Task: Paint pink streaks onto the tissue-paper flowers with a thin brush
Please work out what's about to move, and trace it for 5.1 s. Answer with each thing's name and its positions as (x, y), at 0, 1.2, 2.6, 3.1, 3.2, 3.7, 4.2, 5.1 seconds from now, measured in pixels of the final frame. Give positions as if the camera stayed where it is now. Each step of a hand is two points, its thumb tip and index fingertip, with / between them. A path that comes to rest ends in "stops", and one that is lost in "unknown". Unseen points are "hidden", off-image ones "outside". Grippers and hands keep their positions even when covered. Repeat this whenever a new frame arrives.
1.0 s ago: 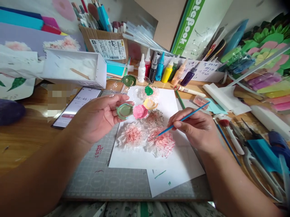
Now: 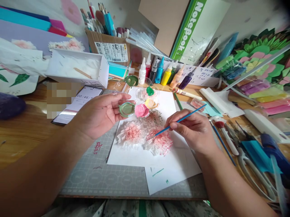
thin blue paintbrush: (177, 122) (181, 122) (181, 118) (207, 110) (212, 110) (200, 116) (200, 113) (182, 120)
strip of green, pink and yellow paint pots with open lids: (140, 109) (141, 110) (141, 110) (144, 116) (144, 115) (146, 117) (145, 117) (143, 114)
left hand: (125, 95)/(128, 97) (125, 96)/(129, 98) (126, 96)/(128, 98) (128, 99)/(132, 101) (129, 100)/(132, 101) (133, 101)/(134, 103) (131, 101)/(133, 102) (128, 98)/(132, 101)
right hand: (167, 125)/(170, 126) (170, 126)/(172, 128) (174, 120)/(175, 121) (201, 108)/(202, 110) (201, 111)/(203, 111) (179, 119)/(183, 120) (189, 112)/(190, 114) (172, 123)/(174, 125)

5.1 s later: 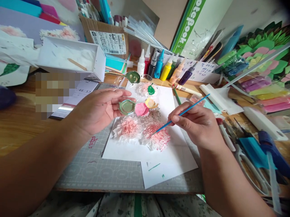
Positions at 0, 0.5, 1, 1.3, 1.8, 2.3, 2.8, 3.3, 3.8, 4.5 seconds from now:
thin blue paintbrush: (180, 115) (181, 114) (183, 113) (183, 113) (189, 111) (186, 112) (189, 116) (182, 116) (178, 119) (176, 117)
right hand: (170, 117)/(172, 119) (170, 117)/(173, 118) (174, 114)/(175, 116) (174, 114)/(176, 116) (178, 113)/(180, 114) (177, 114)/(180, 116) (178, 118)/(180, 119) (171, 120)/(172, 122) (168, 122)/(171, 124) (165, 121)/(169, 122)

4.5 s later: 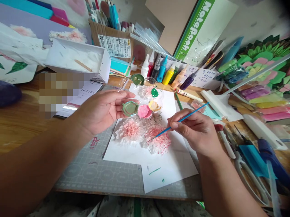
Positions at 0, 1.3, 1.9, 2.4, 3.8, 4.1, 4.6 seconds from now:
thin blue paintbrush: (178, 122) (178, 123) (180, 122) (184, 123) (186, 125) (180, 130) (183, 131)
right hand: (167, 126)/(171, 127) (171, 124)/(174, 125) (173, 123)/(176, 125) (174, 125)/(178, 126) (174, 128)/(179, 131) (168, 137)/(173, 139) (169, 138)/(175, 142)

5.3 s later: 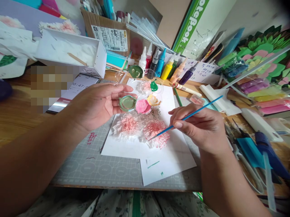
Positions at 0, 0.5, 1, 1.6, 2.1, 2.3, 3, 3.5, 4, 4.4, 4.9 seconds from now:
thin blue paintbrush: (184, 119) (178, 119) (177, 120) (184, 116) (181, 117) (179, 118) (177, 122) stops
right hand: (172, 124)/(176, 127) (167, 123)/(171, 125) (164, 126)/(170, 128) (172, 118)/(176, 121) (169, 120)/(173, 122) (167, 122)/(172, 126) (164, 128)/(169, 132) (165, 128)/(170, 131) (163, 128)/(170, 133) (163, 130)/(169, 134) (163, 131)/(171, 136)

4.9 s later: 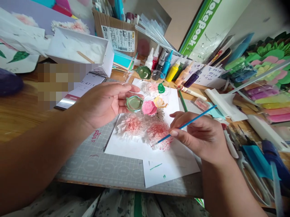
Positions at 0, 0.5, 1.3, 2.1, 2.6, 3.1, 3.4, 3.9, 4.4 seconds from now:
thin blue paintbrush: (184, 126) (183, 127) (186, 128) (219, 113) (195, 127) (187, 133) (188, 132) (190, 133) (187, 133)
left hand: (133, 86)/(137, 90) (133, 86)/(137, 89) (132, 86)/(137, 90) (137, 92)/(140, 94) (135, 89)/(139, 93) (136, 90)/(140, 94) (135, 90)/(139, 93) stops
right hand: (168, 133)/(176, 138) (166, 134)/(173, 137) (168, 135)/(173, 140) (192, 114)/(196, 116) (186, 129)/(189, 132) (171, 139)/(173, 143) stops

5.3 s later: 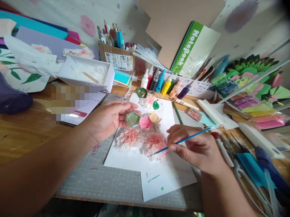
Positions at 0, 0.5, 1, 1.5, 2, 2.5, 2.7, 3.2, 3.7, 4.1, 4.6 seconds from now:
thin blue paintbrush: (180, 142) (181, 142) (191, 139) (219, 135) (202, 133) (202, 151) (194, 156) (192, 159) (198, 157) (199, 161) (214, 154)
strip of green, pink and yellow paint pots with open lids: (145, 121) (145, 121) (145, 122) (148, 125) (148, 127) (147, 124) stops
left hand: (132, 104)/(136, 107) (132, 103)/(135, 106) (132, 104)/(135, 107) (136, 109)/(138, 110) (136, 110)/(139, 112) (135, 107)/(138, 110) stops
right hand: (168, 146)/(171, 150) (170, 146)/(172, 151) (176, 144)/(179, 148) (200, 132)/(205, 134) (183, 132)/(187, 134) (198, 150)/(199, 152) (185, 155)/(187, 159) (178, 158)/(180, 164) (183, 156)/(186, 161) (181, 158)/(184, 163) (206, 154)/(203, 153)

